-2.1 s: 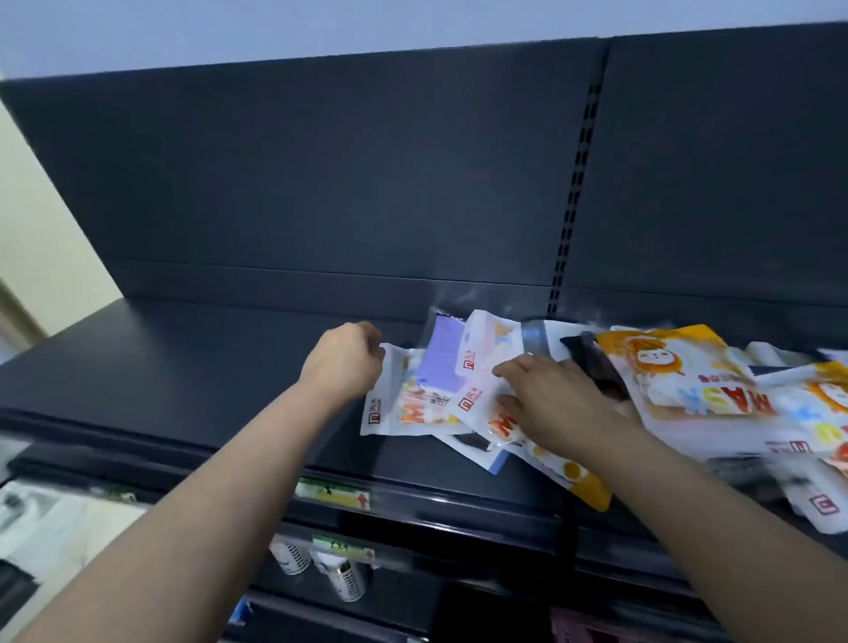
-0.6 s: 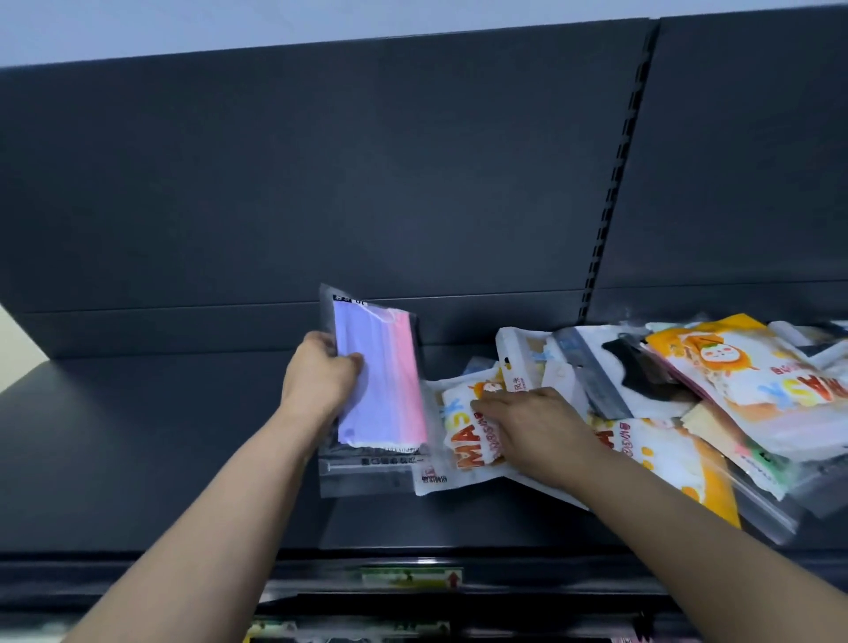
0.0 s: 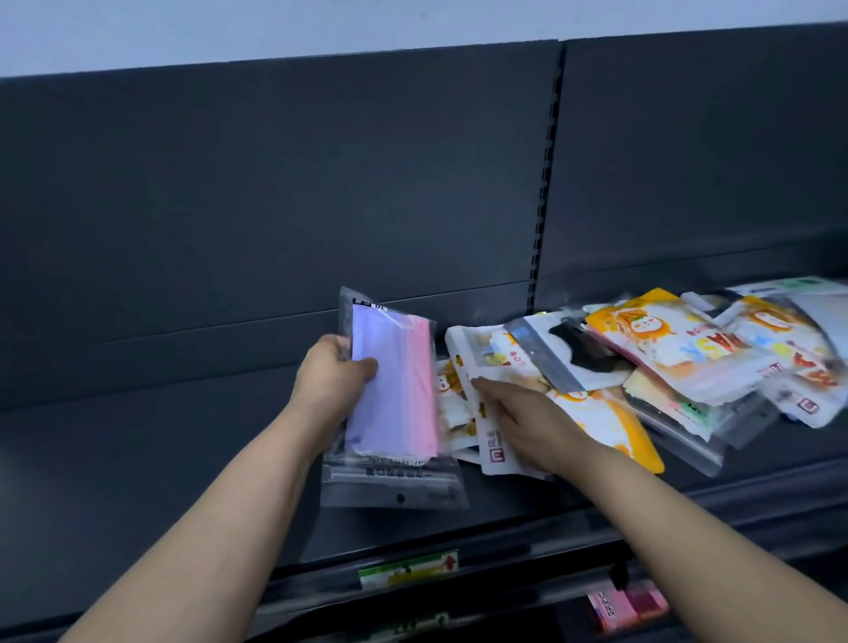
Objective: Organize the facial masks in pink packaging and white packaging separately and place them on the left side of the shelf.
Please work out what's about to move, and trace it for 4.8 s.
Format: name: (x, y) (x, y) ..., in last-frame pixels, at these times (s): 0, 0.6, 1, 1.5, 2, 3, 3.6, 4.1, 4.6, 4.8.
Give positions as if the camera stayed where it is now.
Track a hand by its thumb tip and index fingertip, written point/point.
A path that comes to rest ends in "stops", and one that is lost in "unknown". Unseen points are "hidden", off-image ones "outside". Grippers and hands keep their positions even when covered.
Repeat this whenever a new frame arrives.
purple-pink gradient mask pack: (392, 394) (486, 368) (671, 343) (839, 320) (826, 322) (455, 416) outside outside outside outside
pastel mask pack with green label: (824, 318) (824, 318) (824, 318) (824, 318) outside (536, 368) (199, 459) (135, 431) (76, 469) (111, 468)
left hand: (370, 366)/(365, 355) (458, 337)/(457, 330) (633, 316)/(643, 316) (808, 287)/(782, 286) (782, 299)/(767, 274) (396, 387)/(354, 346) outside outside outside outside
right hand: (498, 403)/(475, 378) (622, 389)/(606, 356) (792, 378)/(770, 349) outside outside (561, 355)/(547, 290) (204, 446)/(200, 375) (133, 418)/(131, 362) (72, 463)/(104, 402) (121, 468)/(146, 417)

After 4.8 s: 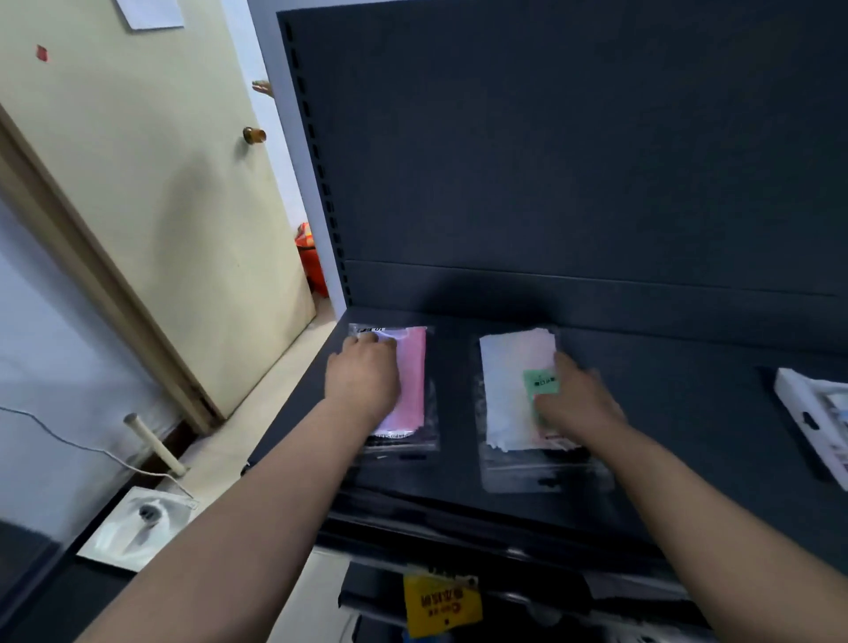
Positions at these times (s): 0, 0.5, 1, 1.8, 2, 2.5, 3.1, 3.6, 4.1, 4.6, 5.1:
purple-pink gradient mask pack: (400, 387) (372, 372) stops
left hand: (377, 362)/(385, 347) (482, 368)/(498, 354) outside outside outside outside outside outside outside outside outside
right hand: (546, 403)/(547, 358) (596, 408)/(575, 379) outside unknown

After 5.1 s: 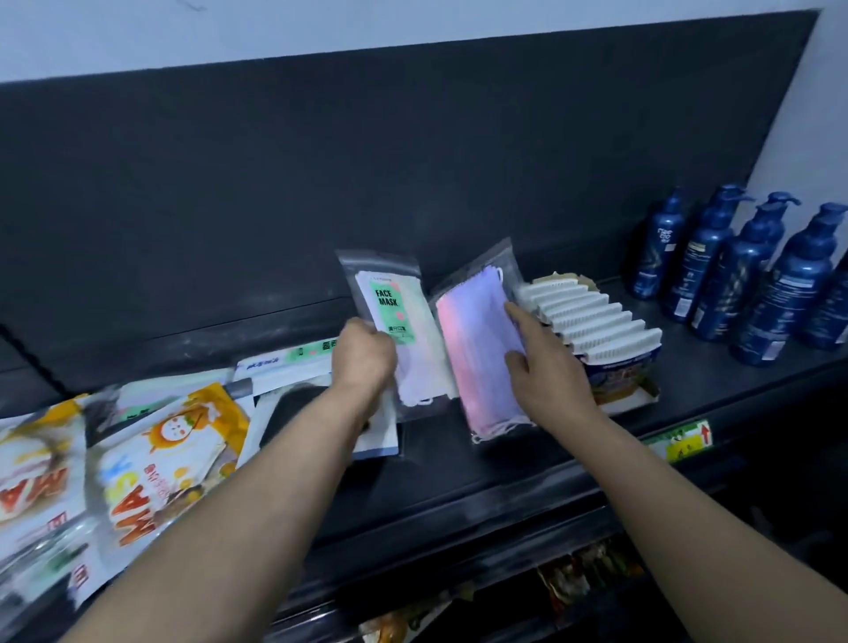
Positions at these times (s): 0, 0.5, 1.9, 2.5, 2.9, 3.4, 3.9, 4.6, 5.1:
pink-purple mask pack marked 10: (482, 347) (162, 442) outside outside outside outside outside hidden hidden
pale mask pack with green label: (401, 334) (71, 462) outside outside outside outside outside hidden hidden
black UKE mask pack: (302, 414) (302, 414) (302, 414) (302, 414) (302, 414) (302, 414) (302, 414) (302, 414) (242, 428)
left hand: (374, 338)/(383, 336) outside outside outside outside outside outside outside (98, 415)/(125, 391)
right hand: (512, 348)/(510, 297) (241, 407)/(219, 354) outside outside outside outside outside outside (204, 472)/(230, 423)

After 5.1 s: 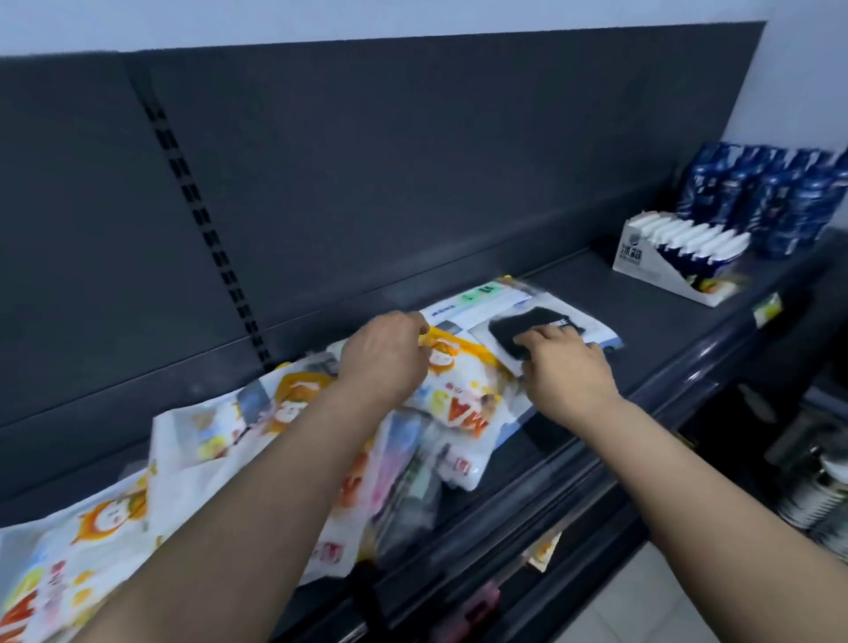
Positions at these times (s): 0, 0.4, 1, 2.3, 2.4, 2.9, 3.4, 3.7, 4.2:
white mask pack with blue lettering: (466, 302) (466, 302) (495, 297) (618, 302) (614, 305) (595, 334) (565, 345) (571, 335) (546, 347)
pink-green mask pack: hidden (531, 346) (531, 346) (602, 344) (602, 348) (560, 345) (569, 335) (572, 324) (507, 369)
black UKE mask pack: (537, 330) (564, 322) (649, 298) hidden hidden (686, 299) stops
left hand: (427, 336)/(425, 319) (494, 310)/(486, 296) (528, 305)/(503, 295) (561, 358)/(589, 332) (552, 352)/(593, 331) (538, 345)/(522, 337) (562, 350)/(559, 340) (573, 332)/(558, 335) (475, 391)/(438, 382)
right hand: (527, 365)/(518, 331) (562, 331)/(552, 322) (589, 312)/(573, 303) (668, 265)/(656, 215) (663, 268)/(654, 222) (628, 289)/(615, 260) (598, 300)/(584, 290) (608, 290)/(589, 275) (575, 290)/(549, 274)

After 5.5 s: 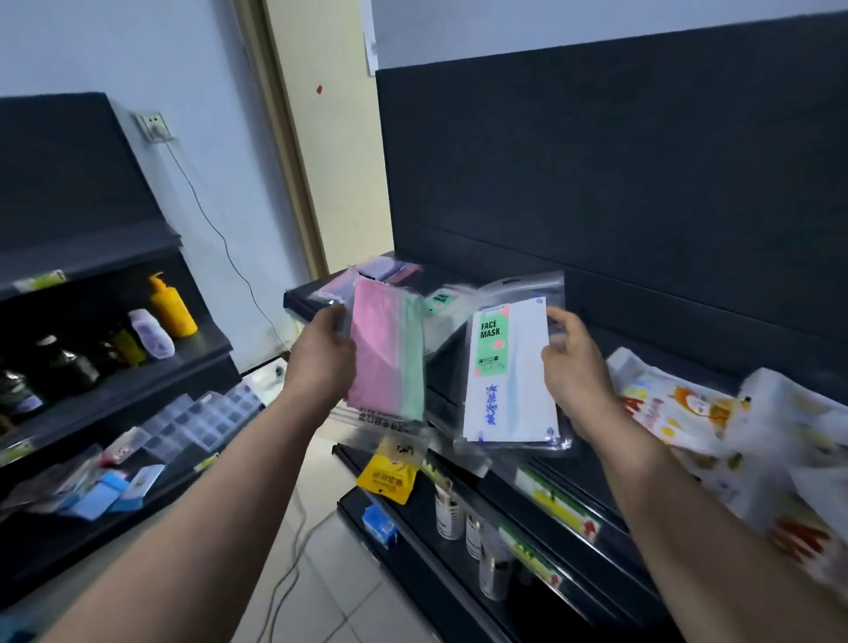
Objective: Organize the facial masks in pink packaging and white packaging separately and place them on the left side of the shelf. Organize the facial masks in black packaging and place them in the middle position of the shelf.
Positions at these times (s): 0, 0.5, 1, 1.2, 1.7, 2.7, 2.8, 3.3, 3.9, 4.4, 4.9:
white mask pack with blue lettering: (511, 371) (435, 318) (428, 318) stops
pink-green mask pack: (387, 355) (355, 280) (366, 276) (372, 283) (364, 273) stops
left hand: (341, 336)/(339, 303) (319, 260)/(317, 238) (335, 254)/(345, 239) (346, 261)/(353, 256) (429, 278)/(449, 276) outside outside outside outside outside unknown
right hand: (552, 349)/(539, 308) (456, 302)/(463, 283) (412, 289)/(410, 275) (411, 293)/(410, 280) (463, 322)/(463, 303) outside outside outside unknown

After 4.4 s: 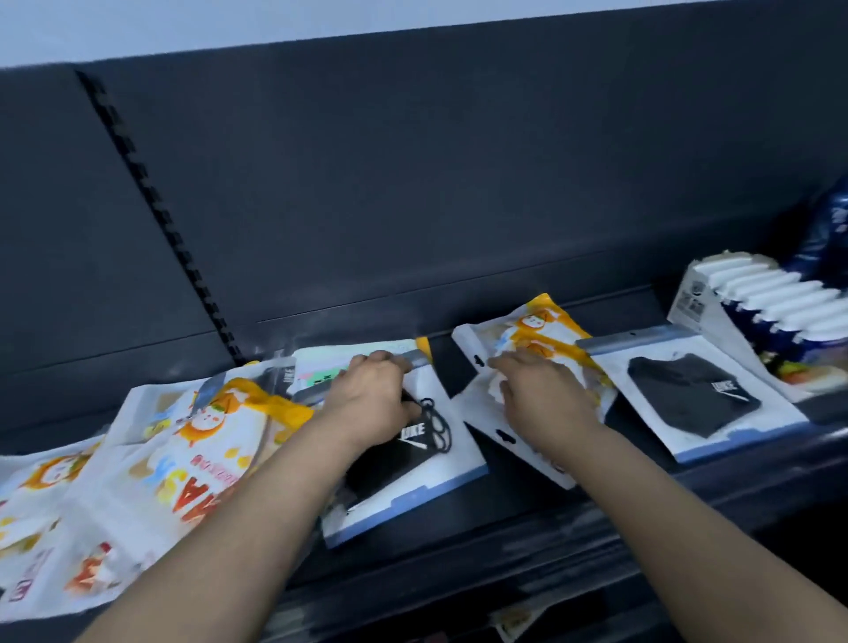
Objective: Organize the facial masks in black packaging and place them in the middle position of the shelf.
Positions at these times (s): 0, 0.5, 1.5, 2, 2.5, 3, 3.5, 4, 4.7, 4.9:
black UKE mask pack: (692, 392) (681, 395) (255, 386) (286, 375) (134, 392) outside outside outside hidden hidden
black UKE mask pack: (394, 447) (379, 436) (387, 442) (401, 420) (335, 324) outside outside (85, 450) outside outside
yellow-white cartoon mask pack: (530, 404) (547, 385) (547, 385) (547, 385) (547, 385) hidden hidden hidden hidden hidden
left hand: (418, 404)/(410, 361) (637, 400)/(635, 393) (184, 404)/(192, 393) (217, 388)/(223, 371) (30, 430)/outside outside outside outside outside outside
right hand: (508, 387)/(488, 355) (731, 448)/(711, 399) (393, 425)/(412, 363) (407, 401)/(422, 331) (359, 309)/(369, 253) (36, 331)/(15, 258) outside (98, 433)/(142, 387) outside outside

